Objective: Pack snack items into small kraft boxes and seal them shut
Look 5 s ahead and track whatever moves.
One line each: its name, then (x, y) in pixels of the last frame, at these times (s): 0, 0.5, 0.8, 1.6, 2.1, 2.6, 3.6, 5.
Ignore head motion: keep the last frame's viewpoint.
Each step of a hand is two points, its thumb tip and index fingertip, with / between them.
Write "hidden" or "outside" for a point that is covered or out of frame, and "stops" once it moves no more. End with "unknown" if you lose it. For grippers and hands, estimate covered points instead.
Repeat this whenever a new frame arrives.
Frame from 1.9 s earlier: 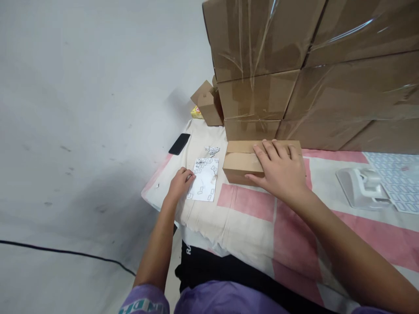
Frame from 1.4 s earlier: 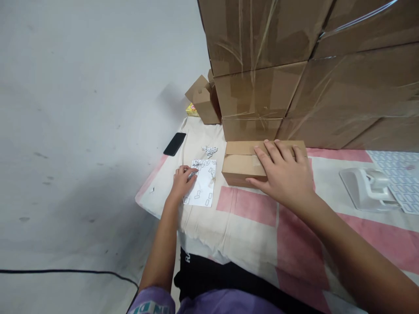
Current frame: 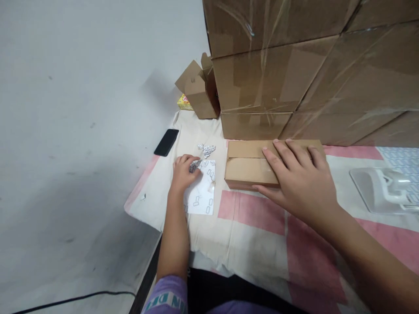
left hand: (198, 170)/(201, 162) (215, 180)/(215, 177) (213, 177)/(215, 179) (211, 175)/(213, 178) (211, 178)/(213, 181) (211, 176)/(214, 179) (207, 168)/(210, 171) (211, 168)/(213, 173)
right hand: (259, 181)/(264, 149) (244, 196)/(229, 186) (218, 215)/(212, 198) (218, 213)/(212, 193) (218, 212)/(212, 193) (218, 212)/(213, 192) (219, 211)/(212, 190) (210, 189)/(211, 181)

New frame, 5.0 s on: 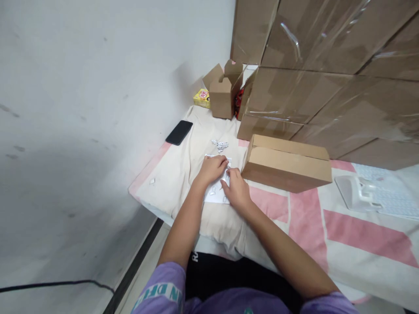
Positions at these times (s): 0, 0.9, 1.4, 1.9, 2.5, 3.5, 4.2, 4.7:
left hand: (227, 161)/(226, 166) (226, 174)/(229, 174) (226, 175)/(229, 172) (203, 157)/(203, 154) (190, 153)/(191, 154) (190, 153)/(192, 155) (194, 155)/(195, 157) (195, 155)/(195, 157)
right hand: (224, 180)/(225, 173) (233, 175)/(229, 176) (257, 181)/(250, 183) (256, 195)/(252, 193) (219, 170)/(214, 171) (220, 174)/(214, 173) (232, 178)/(225, 174) (228, 176)/(223, 176)

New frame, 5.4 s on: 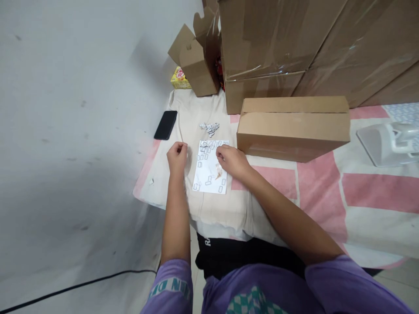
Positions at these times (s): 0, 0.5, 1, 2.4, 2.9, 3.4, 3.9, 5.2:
left hand: (185, 146)/(187, 148) (185, 146)/(187, 148) (185, 146)/(188, 148) (197, 159)/(198, 155) (198, 157)/(199, 154) (204, 157)/(206, 158) (203, 158)/(205, 159) (207, 166)/(206, 165)
right hand: (222, 157)/(218, 159) (219, 155)/(213, 154) (218, 157)/(212, 161) (209, 169)/(207, 147) (212, 168)/(208, 151) (210, 163)/(206, 152) (210, 163)/(207, 152) (208, 160)/(203, 163)

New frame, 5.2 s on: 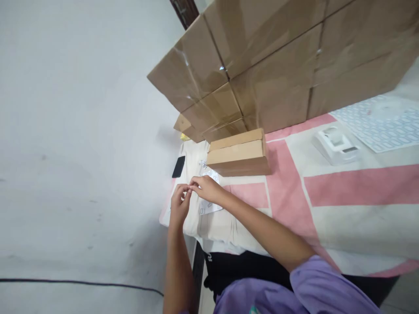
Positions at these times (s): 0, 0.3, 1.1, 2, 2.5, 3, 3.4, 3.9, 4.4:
sealed kraft box: (238, 154) (238, 154) (240, 153) (243, 152) (251, 147) outside hidden hidden hidden
small white sticker label: (190, 186) (231, 177) (270, 153) (274, 154) hidden hidden hidden hidden hidden
left hand: (190, 191)/(192, 190) (194, 176)/(195, 173) (217, 167)/(209, 159) (221, 167)/(211, 160) (225, 165)/(217, 159) (236, 164)/(233, 158) (220, 167)/(219, 167) (179, 142)/(178, 143) (193, 137)/(190, 130)
right hand: (190, 187)/(189, 189) (232, 177)/(229, 177) (270, 152)/(269, 154) (273, 157)/(275, 136) (289, 180)/(306, 133) outside unknown

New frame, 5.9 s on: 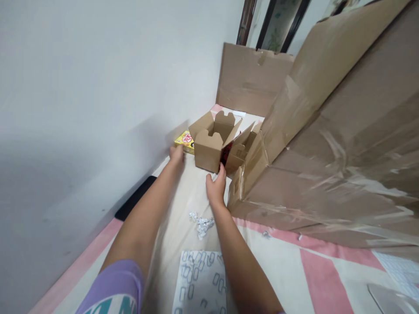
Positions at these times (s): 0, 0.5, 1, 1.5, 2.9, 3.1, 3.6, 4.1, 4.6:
kraft box with notched flaps: (214, 143) (213, 142) (213, 141) (216, 145) outside outside outside hidden hidden
yellow snack box: (185, 141) (183, 142) (185, 148) (187, 155) outside hidden outside hidden hidden
left hand: (184, 142)/(181, 142) (192, 147)/(182, 144) unknown
right hand: (210, 175)/(220, 163) (210, 175)/(219, 162) (210, 175)/(218, 164) (213, 175)/(224, 166) outside outside unknown

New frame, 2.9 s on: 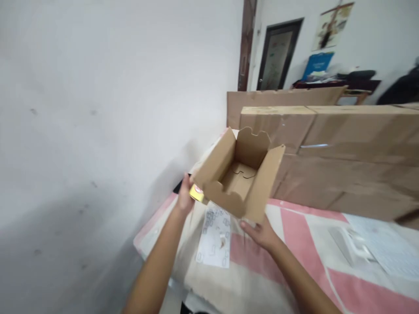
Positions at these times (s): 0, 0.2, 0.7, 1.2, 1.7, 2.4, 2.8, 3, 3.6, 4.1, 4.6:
kraft box with notched flaps: (240, 177) (287, 228) (296, 257) (292, 268) (315, 263) (290, 264) (300, 274) (297, 270) (289, 258) (286, 259) (283, 251)
yellow snack box: (198, 191) (262, 265) outside outside outside (311, 280) (278, 254) (277, 253) (286, 256) stops
left hand: (185, 174)/(204, 172) (252, 266)/(242, 230) outside outside outside (295, 288)/(296, 262) (274, 266)/(276, 246) (271, 261)/(278, 243) (239, 235)/(242, 213) (241, 253)/(248, 239) (245, 269)/(252, 241)
right hand: (243, 222)/(241, 206) (328, 268)/(305, 251) (361, 276)/(328, 252) (327, 307)/(325, 297) outside (340, 310)/(349, 308) outside (341, 311)/(358, 313) (338, 290)/(339, 261) (347, 285)/(315, 271) (340, 305)/(316, 275)

